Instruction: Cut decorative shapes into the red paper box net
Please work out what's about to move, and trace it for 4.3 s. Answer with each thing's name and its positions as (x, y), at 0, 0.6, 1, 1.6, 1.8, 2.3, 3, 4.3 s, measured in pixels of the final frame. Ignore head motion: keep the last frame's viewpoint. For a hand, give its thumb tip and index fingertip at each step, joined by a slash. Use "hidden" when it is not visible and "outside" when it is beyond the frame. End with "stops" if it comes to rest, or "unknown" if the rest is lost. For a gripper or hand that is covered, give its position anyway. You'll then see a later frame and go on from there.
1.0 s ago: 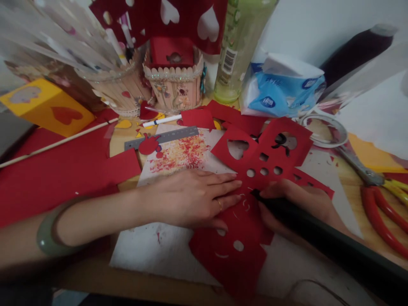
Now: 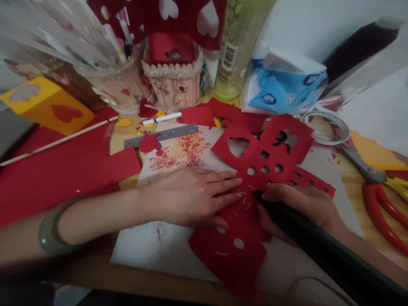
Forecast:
red paper box net with cutouts: (256, 185) (268, 197) (268, 200) (274, 197) (277, 197) (315, 209) (304, 151) (261, 164)
black craft knife: hidden (378, 187) (342, 190) outside outside hidden hidden (351, 208)
left hand: (227, 225)/(239, 193) (213, 192)/(233, 205) (210, 189)/(233, 194) (217, 188)/(240, 183) (237, 188)/(245, 158) (260, 206)/(262, 190) (279, 171)/(270, 158) (229, 216)/(238, 201)

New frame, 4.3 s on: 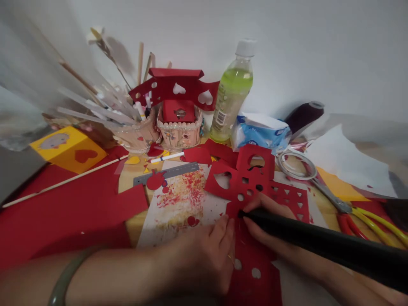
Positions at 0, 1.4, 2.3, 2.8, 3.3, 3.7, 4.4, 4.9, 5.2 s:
red paper box net with cutouts: (252, 200) (247, 202) (247, 203) (250, 206) (271, 228) (262, 220) (259, 216) (257, 219) (255, 220)
black craft knife: (319, 241) (284, 237) (268, 236) (336, 224) (402, 242) (362, 231) (305, 217) (301, 219) (298, 219)
left hand: (230, 253)/(237, 236) (235, 253)/(237, 237) (229, 247)/(238, 235) (254, 272)/(248, 238) (202, 239)/(219, 238) (227, 220)/(236, 209) stops
right hand: (247, 216)/(248, 217) (244, 217)/(245, 221) (248, 218)/(248, 225) (275, 203)/(283, 202) (311, 216)/(319, 213) (274, 216)/(275, 208) (249, 206)/(251, 206) stops

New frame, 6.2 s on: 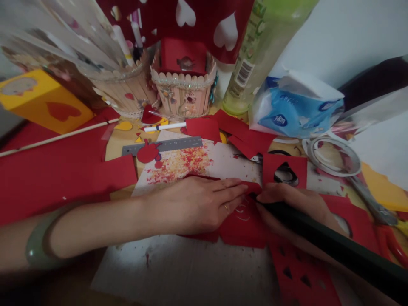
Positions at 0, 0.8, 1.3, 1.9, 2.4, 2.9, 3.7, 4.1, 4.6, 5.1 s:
red paper box net with cutouts: (263, 218) (262, 218) (259, 219) (261, 219) (263, 203) (263, 192) (265, 199) (267, 201) (262, 198) (259, 199)
black craft knife: (322, 238) (320, 244) (319, 246) (317, 250) (350, 237) (340, 228) (350, 196) (333, 233) (319, 229) (314, 229)
left hand: (226, 204)/(241, 196) (225, 205)/(241, 198) (225, 206)/(243, 198) (233, 200)/(243, 196) (236, 207)/(247, 214) (236, 209)/(246, 204) (228, 207)/(245, 205) (229, 202)/(242, 211) (239, 206)/(244, 205) (236, 203)/(245, 206)

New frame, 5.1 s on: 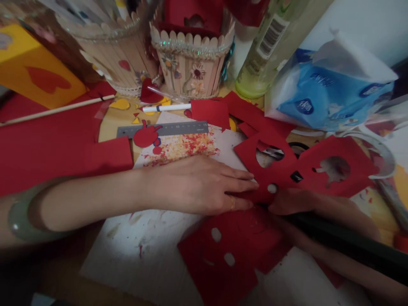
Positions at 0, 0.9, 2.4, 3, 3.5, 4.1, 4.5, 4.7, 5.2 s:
black craft knife: (341, 240) (336, 240) (339, 247) (336, 250) (333, 256) (333, 257) (367, 265) (378, 252) (375, 273)
left hand: (243, 199)/(252, 202) (239, 200)/(250, 205) (235, 197)/(248, 201) (237, 196)/(250, 200) (243, 200)/(251, 200) (239, 198)/(251, 199) (242, 207)/(251, 209) (246, 220)/(250, 216) (243, 213)/(254, 210)
right hand: (278, 213)/(275, 215) (277, 215)/(270, 216) (276, 217)/(272, 223) (277, 211)/(276, 224) (276, 213)/(275, 226) (279, 214)/(282, 231) (275, 218)/(275, 218) (275, 214)/(278, 216) (279, 216)/(281, 227)

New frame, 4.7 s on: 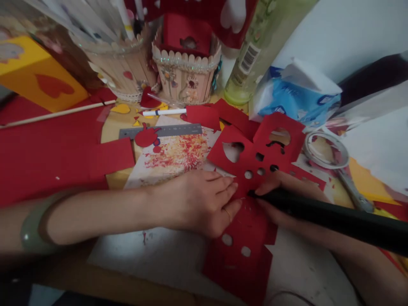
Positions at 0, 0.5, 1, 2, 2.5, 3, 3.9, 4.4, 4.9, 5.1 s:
black craft knife: hidden hidden (314, 214) hidden (350, 213) hidden (335, 201) (323, 209) (327, 213) hidden
left hand: (236, 203)/(239, 202) (234, 199)/(243, 198) (233, 198)/(245, 197) (241, 208)/(249, 201) (243, 207)/(250, 202) (242, 209)/(250, 203) (242, 208)/(251, 203) (240, 208)/(251, 200) stops
right hand: (260, 199)/(261, 199) (262, 200)/(263, 207) (264, 201)/(267, 208) (267, 203)/(268, 208) (269, 203)/(272, 210) (271, 200)/(276, 202) (268, 201)/(271, 203) (269, 205)/(272, 209) (268, 204)/(270, 206) (286, 188)/(293, 187)

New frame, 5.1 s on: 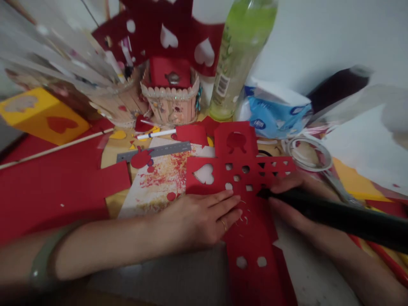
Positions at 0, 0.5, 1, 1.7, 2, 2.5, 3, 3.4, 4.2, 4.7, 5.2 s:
red paper box net with cutouts: (245, 196) (249, 204) (251, 212) (273, 222) (277, 220) (293, 224) (287, 222) (284, 225) (280, 217) (287, 225) (283, 228)
left hand: (226, 218)/(239, 211) (207, 200)/(218, 196) (212, 227)/(219, 202) (245, 238)/(231, 210) (241, 232)/(236, 211) (245, 246)/(261, 238) (256, 237)/(253, 242) (258, 246)/(254, 254) (249, 230)/(248, 235) (257, 246)/(253, 239) (241, 230)/(240, 248)
right hand: (268, 195)/(272, 195) (348, 228)/(340, 239) (333, 224)/(351, 248) (278, 222)/(266, 204) (285, 226)/(275, 199) (293, 269)/(278, 215) (274, 251)/(266, 206) (294, 249)/(279, 227) (271, 244)/(271, 210) (271, 250)/(267, 215) (276, 257)/(270, 220)

